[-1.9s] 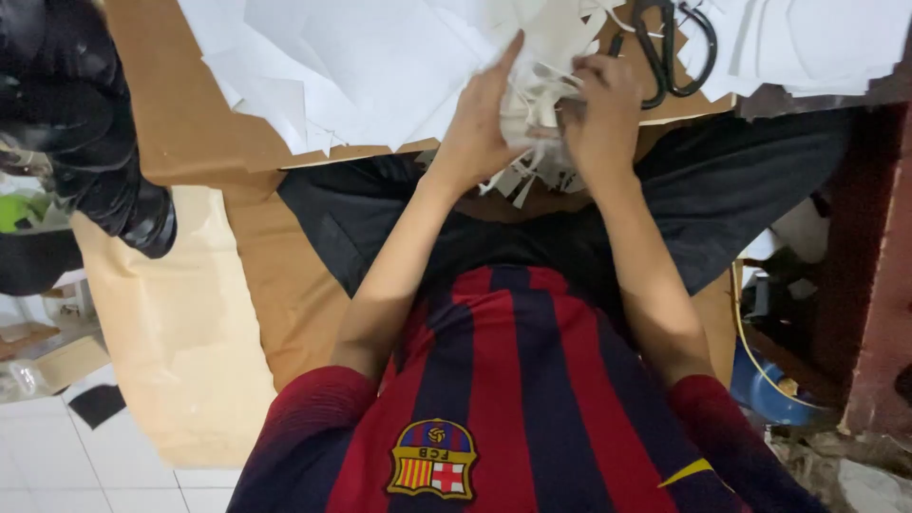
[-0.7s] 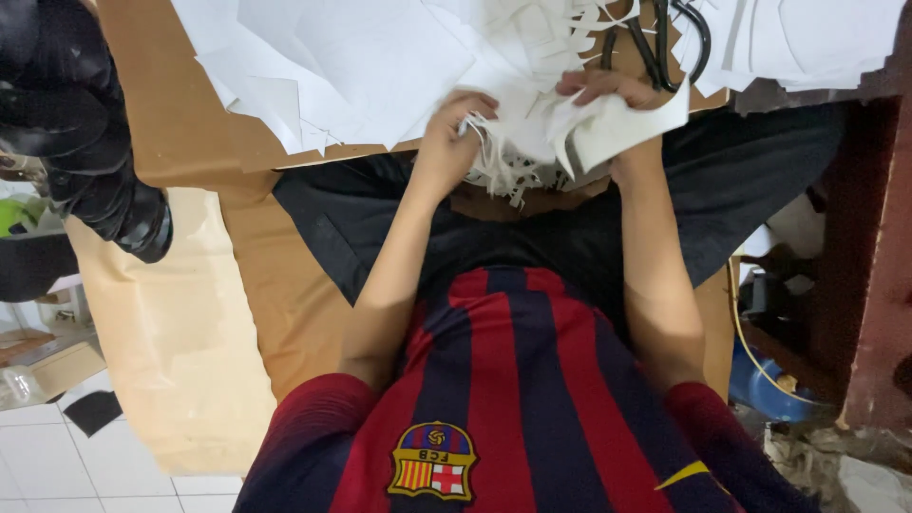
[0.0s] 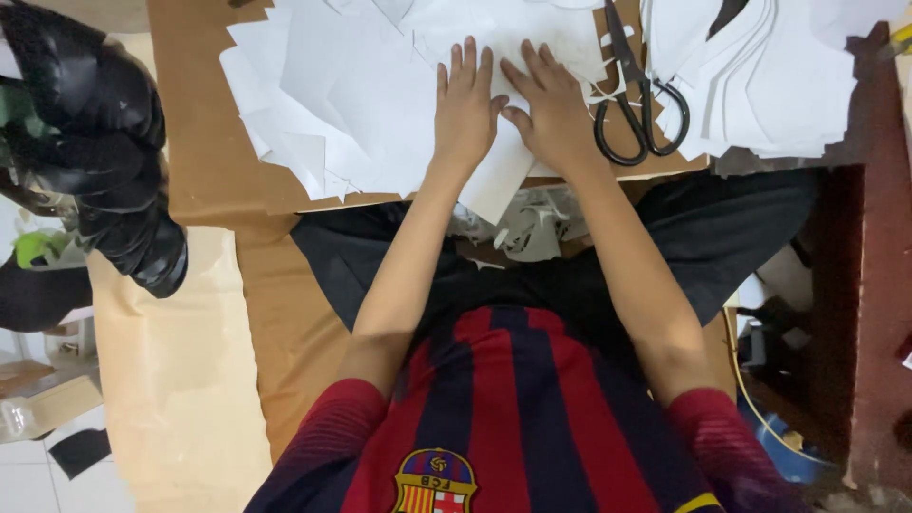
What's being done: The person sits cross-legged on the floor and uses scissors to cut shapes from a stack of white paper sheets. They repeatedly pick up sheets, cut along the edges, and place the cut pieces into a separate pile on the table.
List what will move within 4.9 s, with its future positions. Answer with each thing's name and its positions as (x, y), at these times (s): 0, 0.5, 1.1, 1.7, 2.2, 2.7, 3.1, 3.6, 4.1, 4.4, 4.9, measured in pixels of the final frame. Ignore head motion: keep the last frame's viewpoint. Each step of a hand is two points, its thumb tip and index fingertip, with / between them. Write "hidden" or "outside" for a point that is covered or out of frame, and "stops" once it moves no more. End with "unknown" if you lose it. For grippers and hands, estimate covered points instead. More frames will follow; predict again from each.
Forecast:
left hand: (501, 95)/(487, 50) (516, 145)/(523, 154) (505, 57)/(494, 22) (522, 91)/(531, 87) (526, 106)/(541, 91) (536, 92)/(542, 96) (525, 220)/(527, 196) (503, 144)/(507, 133) (543, 148)/(520, 165) (546, 107)/(539, 108) (530, 110)/(537, 105)
right hand: (503, 105)/(503, 59) (553, 133)/(547, 129) (556, 70)/(564, 29) (567, 137)/(577, 106) (570, 108)/(576, 76) (580, 114)/(595, 114) (552, 213)/(551, 199) (586, 125)/(585, 127) (560, 153)/(556, 159) (582, 85)/(583, 51) (601, 116)/(606, 125)

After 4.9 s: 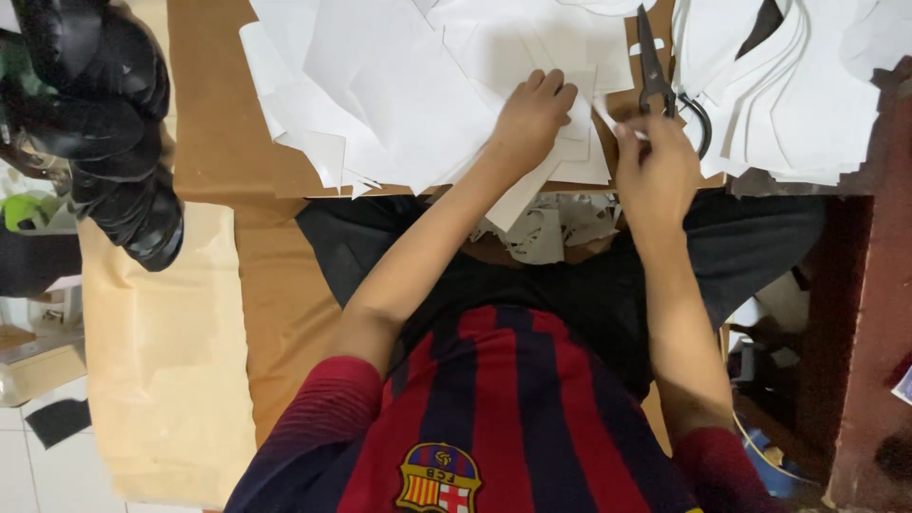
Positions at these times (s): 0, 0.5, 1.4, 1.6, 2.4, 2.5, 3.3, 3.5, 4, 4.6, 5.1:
left hand: (551, 113)/(559, 109) (548, 110)/(562, 103) (550, 100)/(548, 107) (561, 121)/(560, 126) (426, 34)/(420, 22) (418, 30)/(395, 15) (528, 188)/(526, 200) (516, 139)/(531, 145) (511, 10)/(508, 10) (537, 171)/(538, 165) (440, 1)/outside
right hand: (626, 127)/(629, 136) (547, 196)/(547, 186) (580, 109)/(575, 106) (569, 116)/(574, 108) (577, 112)/(573, 110) (576, 111)/(572, 109) (541, 113)/(552, 118) (549, 116)/(545, 123) (551, 129)/(548, 136) (542, 161)/(546, 151) (533, 152)/(541, 175)

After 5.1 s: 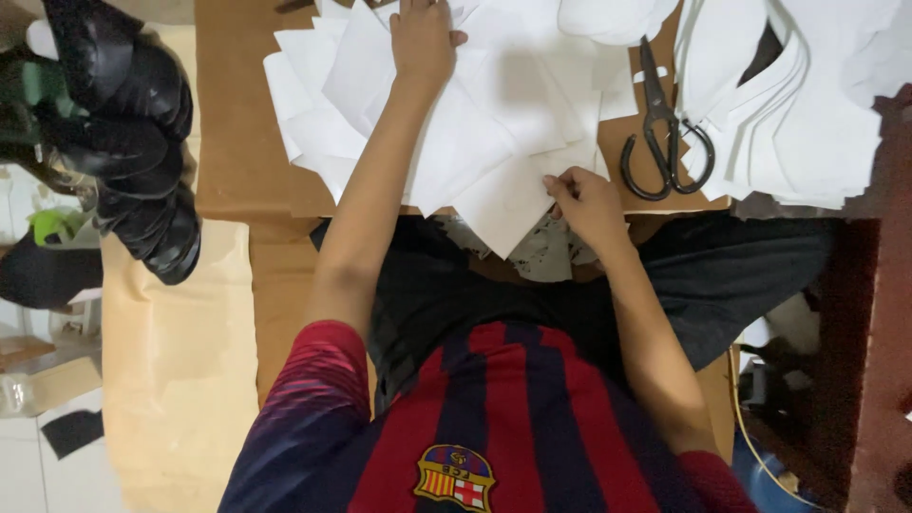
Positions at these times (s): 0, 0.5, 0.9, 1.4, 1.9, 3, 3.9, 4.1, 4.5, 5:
black scissors: (661, 118) (661, 118) (661, 118) (661, 118) (661, 118) (667, 122) (670, 141) (642, 150) (616, 236) (597, 223)
white paper sheet with traced outline: (442, 125) (442, 125) (442, 125) (442, 125) (442, 125) (410, 110) (546, 166) (562, 155) (531, 153) (552, 173)
right hand: (546, 177)/(553, 198) (549, 173)/(555, 194) (572, 148)/(579, 167) (577, 177)/(576, 184) (567, 158)/(574, 165) (652, 157)/(690, 143) (586, 153)/(622, 142) (591, 153)/(630, 155) (606, 271)/(578, 255) (596, 244)/(565, 225)

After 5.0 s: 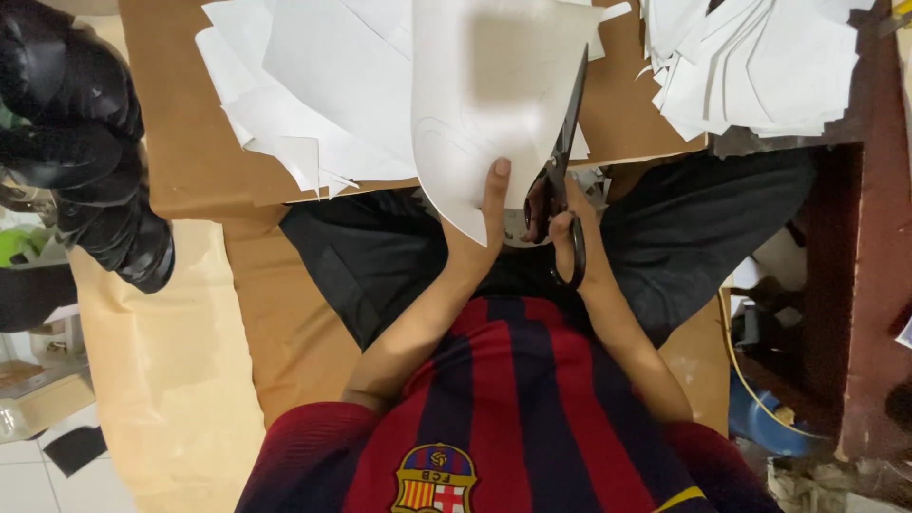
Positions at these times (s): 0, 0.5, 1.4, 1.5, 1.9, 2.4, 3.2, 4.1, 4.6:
black scissors: (563, 171) (560, 173) (578, 168) (579, 166) (573, 178) (546, 187) (545, 191) (536, 195) (540, 189)
white paper sheet with traced outline: (492, 107) (493, 103) (511, 116) (514, 109) (480, 105) (488, 96) (491, 93) (492, 97) (509, 100)
left hand: (517, 157)/(481, 133) (518, 157)/(489, 135) (532, 168)/(509, 150) (531, 167)/(504, 147) (483, 147)/(461, 130) (521, 119)/(511, 103) (508, 118)/(479, 85) (496, 106)/(476, 90) (509, 122)/(500, 102)
right hand: (564, 193)/(533, 180) (548, 198)/(527, 177) (566, 181)/(544, 184) (576, 197)/(550, 178) (590, 217)/(550, 214) (552, 221)/(521, 238) (544, 226)/(529, 244) (528, 225)/(531, 248) (535, 218)/(534, 244)

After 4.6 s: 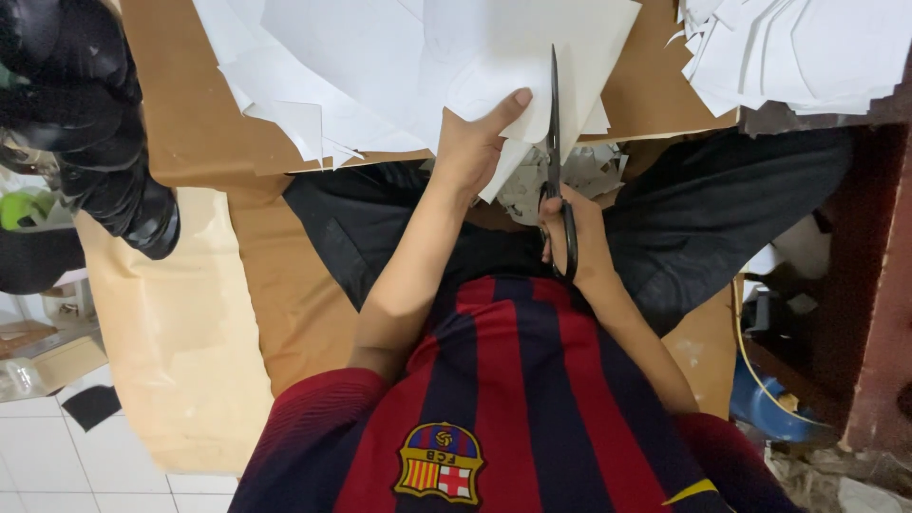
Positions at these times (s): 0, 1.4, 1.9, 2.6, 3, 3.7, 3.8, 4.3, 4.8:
black scissors: (556, 168) (557, 175) (560, 172) (562, 171) (564, 164) (551, 159) (550, 161) (550, 164) (556, 138)
white paper sheet with traced outline: (527, 68) (532, 83) (534, 89) (547, 75) (558, 68) (551, 68) (545, 70) (536, 71) (521, 68)
left hand: (526, 94)/(517, 71) (521, 96)/(473, 33) (523, 108)/(514, 43) (509, 97)/(488, 51) (550, 117)/(540, 67) (532, 100)/(509, 61) (530, 100)/(509, 60) (528, 94)/(515, 53) (537, 111)/(527, 67)
right hand: (549, 199)/(546, 225) (556, 215)/(542, 235) (559, 213)/(543, 234) (550, 199)/(544, 227) (560, 192)/(544, 227) (548, 195)/(528, 167) (548, 199)/(525, 186) (544, 201)/(542, 224) (555, 178)/(527, 160)

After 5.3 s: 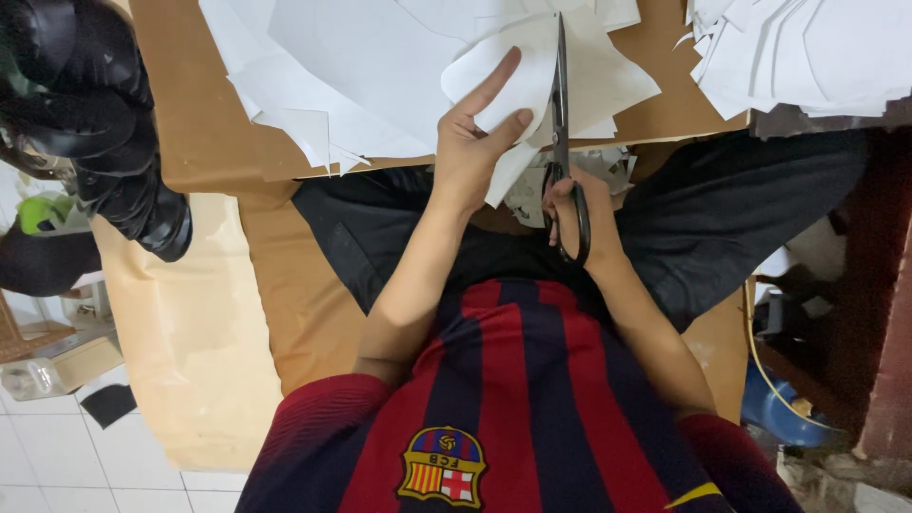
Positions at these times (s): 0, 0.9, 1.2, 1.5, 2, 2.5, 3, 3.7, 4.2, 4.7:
black scissors: (561, 143) (551, 138) (549, 134) (549, 134) (550, 139) (552, 146) (549, 137) (589, 118) (606, 111) (544, 190)
white paper sheet with traced outline: (513, 74) (496, 55) (492, 58) (490, 56) (484, 47) (476, 42) (493, 63) (501, 94) (516, 85) (503, 78)
left hand: (530, 113)/(515, 58) (516, 99)/(514, 139) (526, 83)/(509, 57) (514, 73)/(486, 43) (508, 67)/(485, 35) (504, 64)/(484, 31) (519, 86)/(484, 50) (503, 141)/(488, 79) (485, 108)/(470, 58) (477, 92)/(470, 53)
right hand: (558, 185)/(549, 205) (545, 185)/(533, 203) (545, 175)/(527, 155) (547, 180)/(526, 163) (551, 183)/(540, 194) (544, 176)/(563, 204) (548, 177)/(536, 183) (568, 148)/(557, 173) (570, 129)/(571, 133) (538, 228)/(524, 217)

